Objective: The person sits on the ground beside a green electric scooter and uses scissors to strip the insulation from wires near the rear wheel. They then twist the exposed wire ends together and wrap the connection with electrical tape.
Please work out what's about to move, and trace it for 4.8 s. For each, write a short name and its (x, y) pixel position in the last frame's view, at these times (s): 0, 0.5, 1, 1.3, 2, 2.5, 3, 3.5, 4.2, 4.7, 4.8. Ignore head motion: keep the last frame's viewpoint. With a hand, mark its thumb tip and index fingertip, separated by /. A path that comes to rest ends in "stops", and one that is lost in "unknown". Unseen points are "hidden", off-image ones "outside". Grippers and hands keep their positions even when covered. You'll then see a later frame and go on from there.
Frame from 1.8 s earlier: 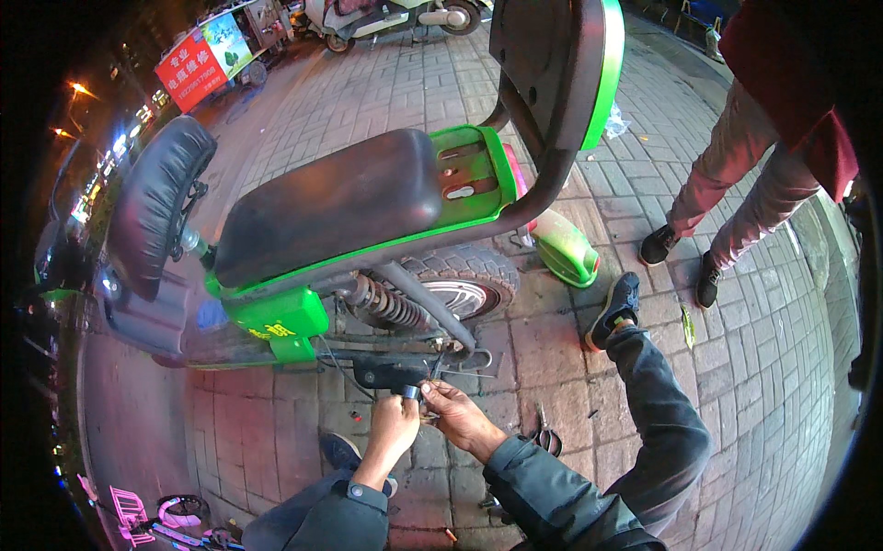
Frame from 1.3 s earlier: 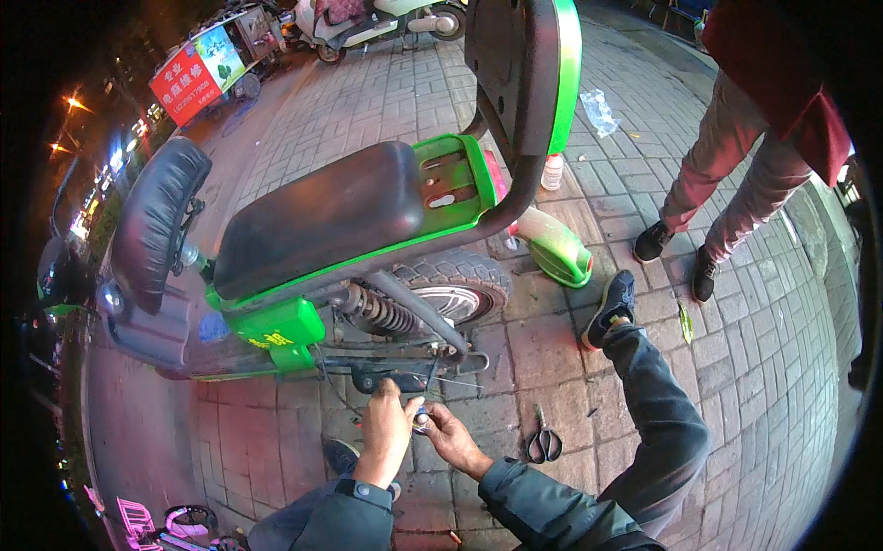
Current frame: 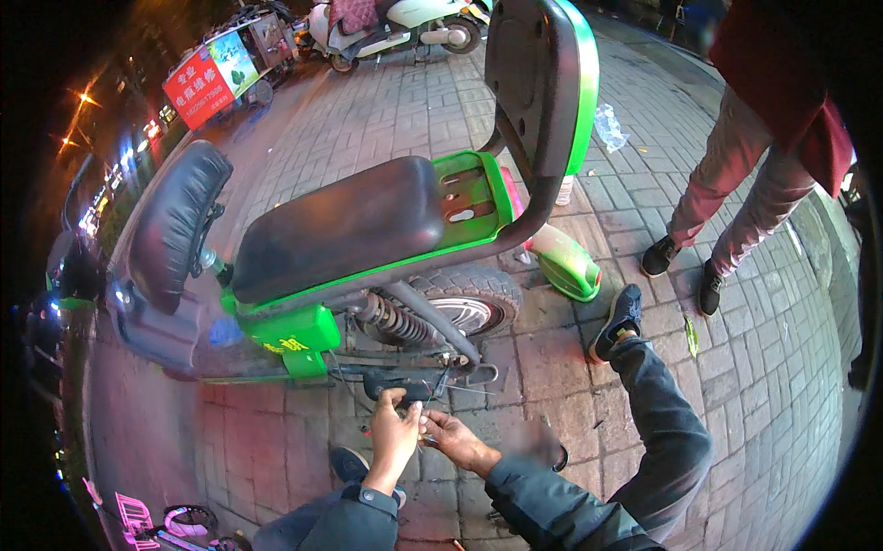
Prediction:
roll of black electrical tape: (421, 426) (424, 431) (406, 409) (414, 411) (433, 406) (427, 410) (442, 413) (430, 415) hidden hidden hidden
left hand: (421, 406)/(405, 397) (425, 433)/(422, 420) (426, 415)/(418, 418) (419, 410)/(412, 428) (427, 423)/(426, 416) (428, 410)/(421, 418) (433, 423)/(423, 415) (431, 405)/(423, 419) (442, 405)/(433, 409) (438, 399)/(426, 405) (441, 406)/(425, 407)
right hand: (420, 421)/(411, 423) (434, 426)/(434, 431) (447, 407)/(433, 404) (424, 420)/(420, 415) (448, 398)/(439, 403) (430, 417)/(427, 411) (448, 393)/(441, 409) (434, 422)/(427, 415) (443, 411)/(442, 415) (471, 459)/(469, 458) (501, 423)/(500, 433)

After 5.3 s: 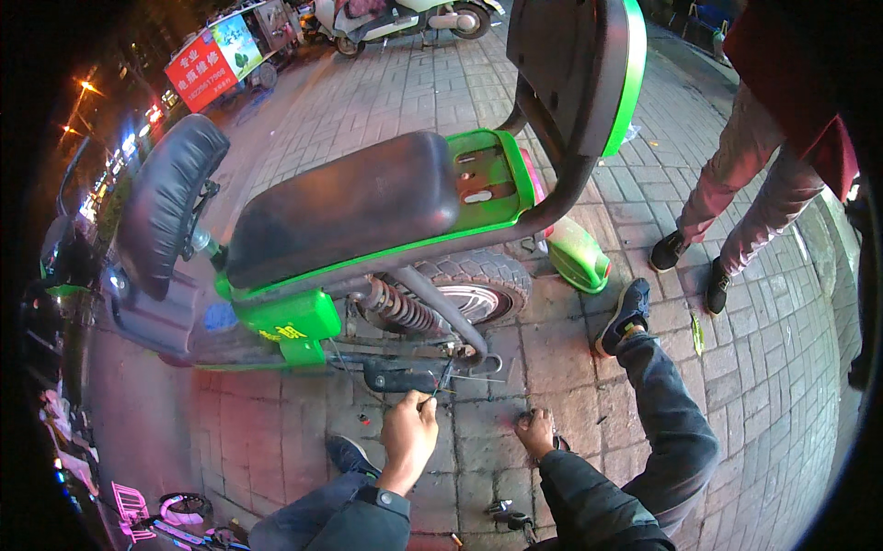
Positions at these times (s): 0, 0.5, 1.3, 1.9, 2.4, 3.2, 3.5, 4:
thin black scooter cable with spliced wires: (435, 394) (434, 396) (438, 408) (424, 406) (417, 406) (428, 391) (430, 388) (433, 381)
left hand: (432, 401)/(427, 404) (429, 396)/(437, 402) (427, 415)/(430, 407) (421, 407)/(419, 401) (401, 395)/(393, 400) (412, 411)/(418, 403) (414, 398)/(417, 393) (418, 391)/(420, 384)
right hand: (513, 424)/(531, 412) (481, 408)/(486, 405) (438, 424)/(446, 396) (435, 412)/(430, 411) (449, 394)/(448, 399) (441, 381)/(451, 358) (433, 364)/(436, 353) (445, 371)/(449, 367)

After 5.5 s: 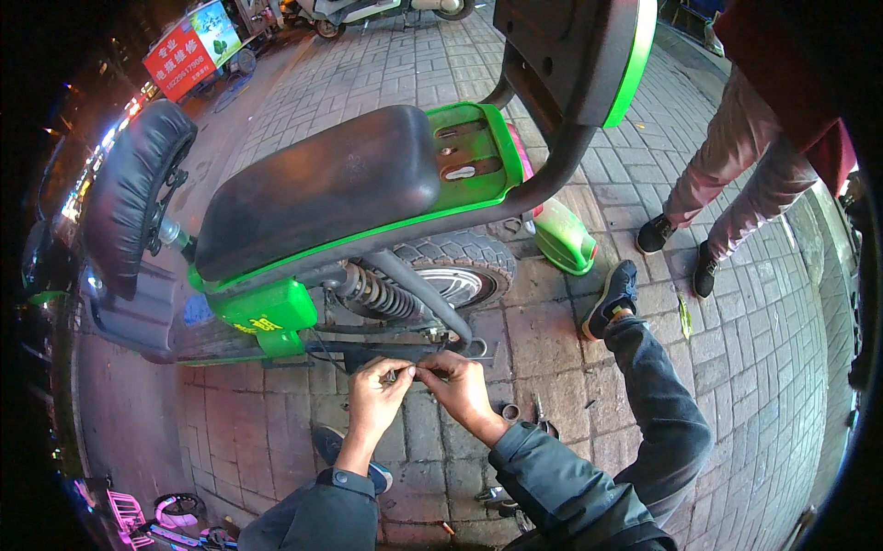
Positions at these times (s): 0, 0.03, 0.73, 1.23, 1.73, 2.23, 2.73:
thin black scooter cable with spliced wires: (415, 371) (415, 371) (431, 368) (420, 367) (433, 368) (446, 390) (446, 387)
left hand: (409, 369)/(408, 367) (409, 369)/(408, 367) (428, 373)/(425, 365) (433, 378)/(431, 368) (439, 380)/(436, 368) (437, 392)/(437, 383) (438, 386)/(441, 382)
right hand: (419, 371)/(423, 364) (419, 371)/(423, 365) (468, 367)/(454, 352) (452, 371)/(435, 363) (451, 385)/(447, 372) (456, 386)/(456, 391) (453, 407)/(463, 386)

